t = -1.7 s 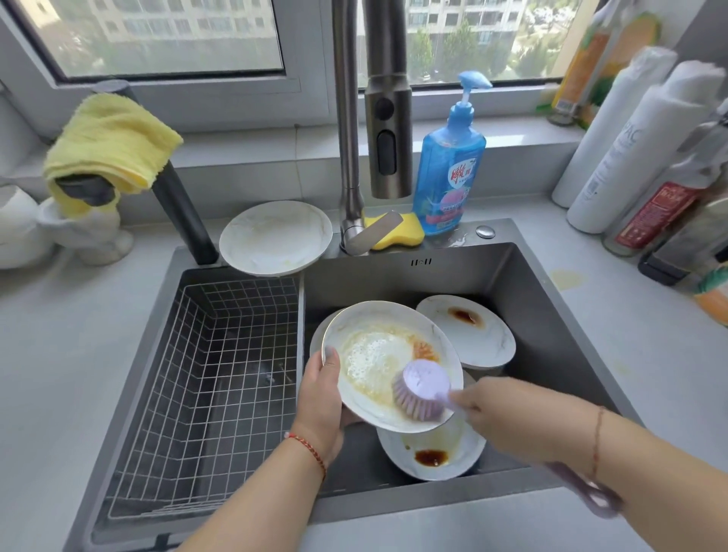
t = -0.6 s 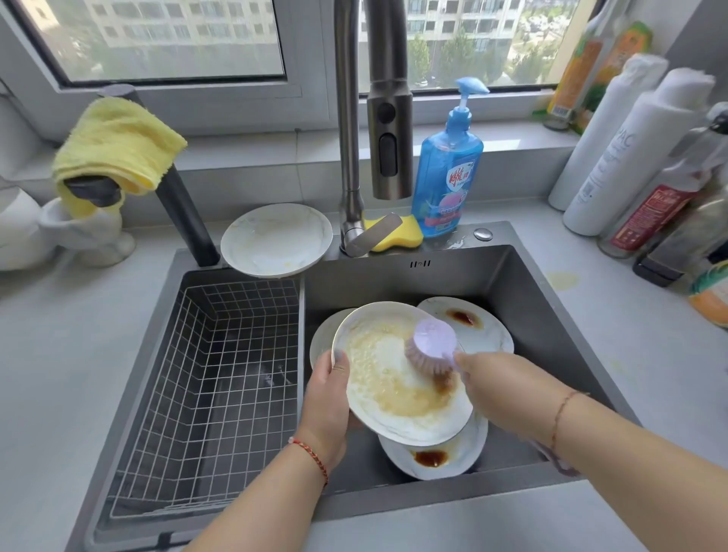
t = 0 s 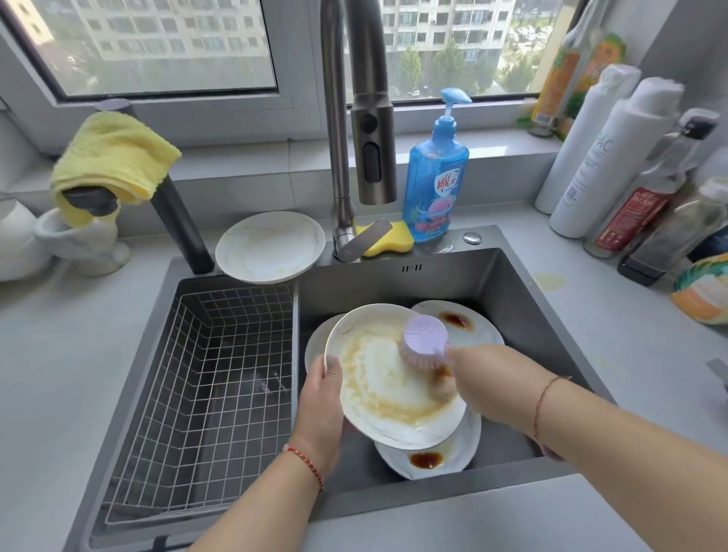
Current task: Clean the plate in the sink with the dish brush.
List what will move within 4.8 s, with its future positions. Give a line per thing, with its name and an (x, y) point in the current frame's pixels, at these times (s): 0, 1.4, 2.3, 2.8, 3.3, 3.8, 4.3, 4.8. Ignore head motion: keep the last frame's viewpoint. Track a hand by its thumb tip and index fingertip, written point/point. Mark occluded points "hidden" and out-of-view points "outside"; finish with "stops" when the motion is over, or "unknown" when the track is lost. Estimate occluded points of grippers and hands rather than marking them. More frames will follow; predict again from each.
purple dish brush: (440, 356) (480, 330) (465, 343) (450, 318) (439, 317) (420, 329) (456, 315) (468, 306)
white plate with barcode sticker: (395, 376) (389, 352) (390, 353) (385, 350) (380, 352) (374, 351) (365, 339) (378, 344)
left hand: (335, 351)/(356, 357) (320, 335)/(342, 330) (369, 410)/(394, 386) (386, 362)/(362, 348) (383, 361)/(360, 333) (376, 358)/(352, 335) (368, 354)/(337, 323) (366, 354)/(337, 320)
right hand: (454, 362)/(453, 356) (453, 349)/(472, 363) (436, 354)/(432, 363) (455, 332)/(436, 296) (449, 332)/(418, 302) (432, 345)/(398, 313) (447, 317)/(445, 346) (421, 346)/(452, 319)

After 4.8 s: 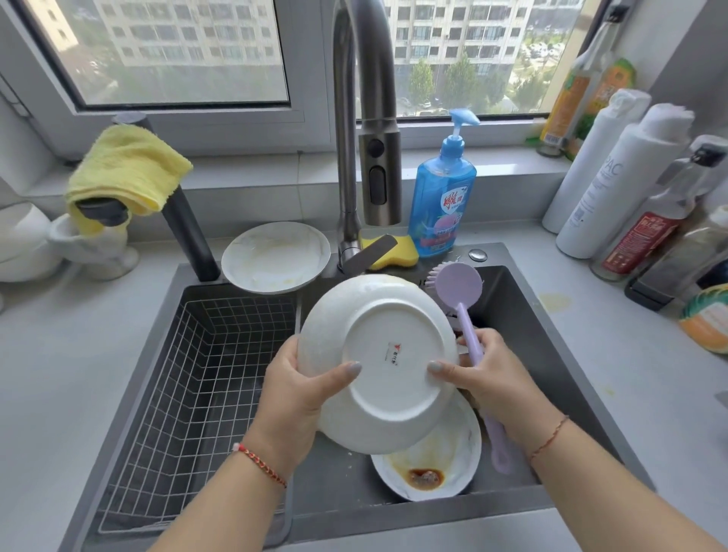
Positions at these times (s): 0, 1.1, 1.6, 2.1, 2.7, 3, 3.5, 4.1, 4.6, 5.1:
purple dish brush: (470, 328) (452, 328) (443, 329) (445, 344) (451, 325) (440, 298) (440, 333) (441, 357) (431, 327) (451, 345)
white plate with barcode sticker: (378, 363) (361, 366) (354, 360) (339, 350) (364, 349) (374, 364) (348, 338) (337, 344) (343, 354) (357, 330)
left hand: (365, 374)/(337, 336) (360, 383)/(334, 362) (353, 376)/(326, 343) (343, 361)/(310, 327) (345, 354)/(325, 323) (359, 379)/(343, 330) (352, 359)/(322, 322) (341, 363)/(311, 328) (349, 368)/(318, 336) (347, 334)/(317, 306)
right hand: (421, 366)/(454, 339) (458, 314)/(433, 300) (452, 320)/(425, 305) (443, 332)/(428, 345) (410, 359)/(439, 324) (421, 358)/(432, 301) (451, 332)/(427, 312) (443, 345)/(422, 337) (430, 320)/(410, 315) (403, 344)/(432, 360)

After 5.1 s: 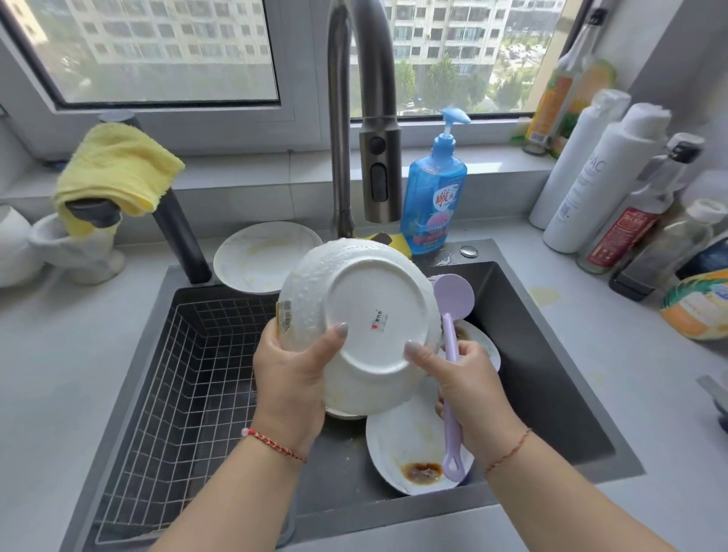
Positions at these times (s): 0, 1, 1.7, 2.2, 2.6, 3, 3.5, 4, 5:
purple dish brush: (450, 339) (444, 296) (405, 332) (447, 372) (388, 344) (434, 350) (408, 361) (419, 375) (410, 417)
white plate with barcode sticker: (358, 327) (378, 367) (358, 364) (336, 342) (350, 371) (340, 370) (339, 376) (316, 362) (338, 345)
left hand: (350, 330)/(316, 304) (368, 384)/(348, 332) (363, 379)/(333, 343) (334, 366)/(303, 317) (354, 381)/(325, 342) (332, 371)/(308, 336) (331, 375)/(314, 336) (300, 356)/(291, 322) (310, 345)/(324, 327)
right hand: (404, 339)/(431, 355) (426, 357)/(434, 293) (410, 346)/(380, 304) (450, 378)/(425, 356) (388, 354)/(366, 302) (437, 370)/(418, 319) (409, 378)/(386, 326) (427, 389)/(397, 342) (418, 441)/(385, 393)

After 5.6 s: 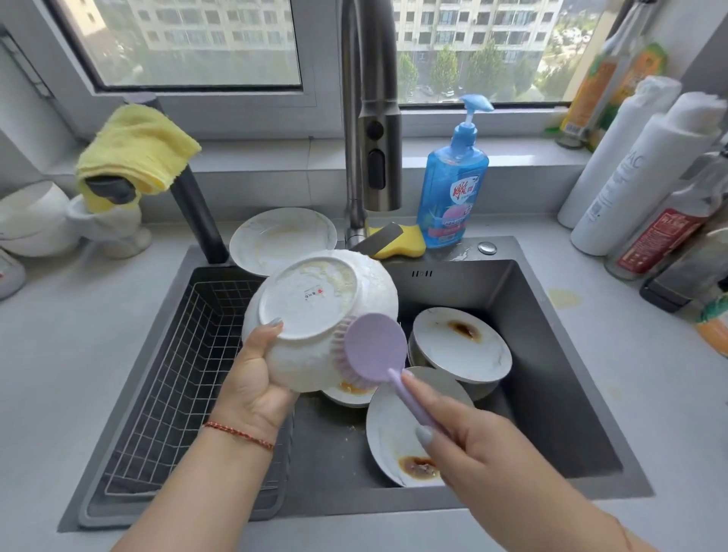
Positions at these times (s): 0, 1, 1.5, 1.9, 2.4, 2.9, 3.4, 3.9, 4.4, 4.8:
purple dish brush: (404, 392) (410, 340) (422, 335) (429, 332) (435, 332) (483, 340) (539, 356) (560, 361) (529, 366) (452, 359)
white plate with barcode sticker: (320, 320) (270, 266) (269, 237) (276, 236) (284, 236) stops
white plate with brown sauce stain: (462, 344) (462, 344) (462, 344) (462, 344) (462, 344) (462, 344) (462, 344) (467, 336) (455, 340) (415, 362)
left hand: (290, 321)/(309, 306) (283, 291)/(257, 264) (273, 257)/(267, 250) (282, 268)/(274, 264) (279, 282)/(280, 279) (309, 270)/(311, 265) (412, 366)/(415, 364) (434, 361)/(426, 355) (413, 360)/(411, 342) (362, 348)/(378, 347)
right hand: (413, 418)/(380, 366) (419, 353)/(397, 310) (433, 352)/(414, 306) (439, 353)/(422, 306) (446, 351)/(429, 307) (489, 357)/(472, 316) (543, 372)/(530, 328) (564, 374)/(553, 335) (542, 384)/(515, 345) (462, 375)/(444, 339)

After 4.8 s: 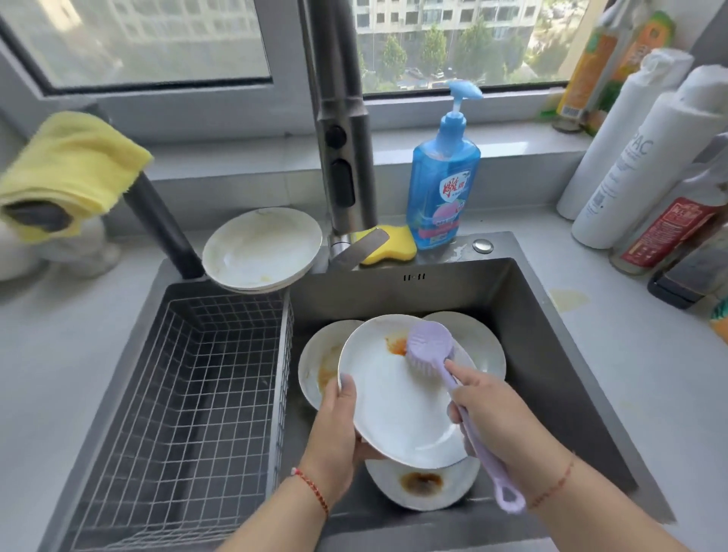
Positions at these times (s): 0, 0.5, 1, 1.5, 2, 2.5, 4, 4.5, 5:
purple dish brush: (449, 379) (441, 420) (392, 378) (365, 469) (349, 403) (427, 395) (484, 373) (468, 385) (450, 413)
white plate with brown sauce stain: (407, 390) (363, 407) (366, 413) (337, 392) (352, 393) (343, 379) (343, 392) (367, 403) (350, 418)
left hand: (349, 372)/(369, 366) (300, 377)/(331, 370) (304, 380)/(339, 372) (272, 351)/(308, 349) (286, 349)/(325, 349) (278, 338)/(314, 338) (278, 356)/(304, 348) (284, 360)/(332, 376) (344, 483)/(351, 461)
right hand: (461, 398)/(440, 356) (446, 410)/(418, 399) (404, 396)/(380, 353) (387, 463)/(344, 446) (361, 406)/(335, 380) (443, 389)/(425, 395) (474, 382)/(495, 416) (435, 403)/(428, 404) (412, 428)/(414, 431)

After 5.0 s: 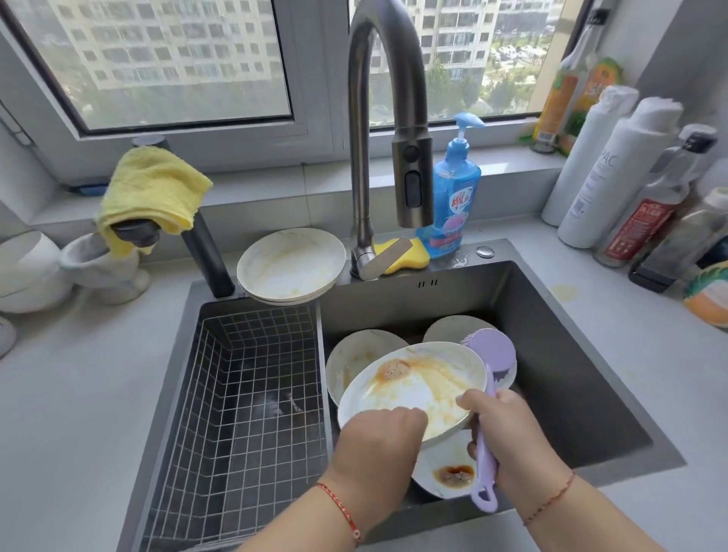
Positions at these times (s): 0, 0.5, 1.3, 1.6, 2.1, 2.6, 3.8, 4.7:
purple dish brush: (490, 387) (464, 363) (429, 381) (468, 359) (515, 350) (503, 320) (471, 333) (438, 344)
white plate with brown sauce stain: (413, 393) (390, 391) (402, 391) (408, 387) (419, 362) (434, 374) (409, 362) (402, 375)
left hand: (401, 465)/(412, 436) (394, 399)/(366, 380) (402, 403)/(381, 365) (409, 398)/(388, 370) (423, 376)/(386, 344) (432, 367)/(389, 341) (408, 370)/(387, 350) (400, 385)/(375, 360)
right hand: (459, 404)/(460, 408) (474, 362)/(452, 337) (441, 387)/(407, 354) (475, 358)/(444, 345) (480, 358)/(497, 377) (471, 373)/(489, 333) (480, 348)/(454, 318) (446, 359)/(419, 329)

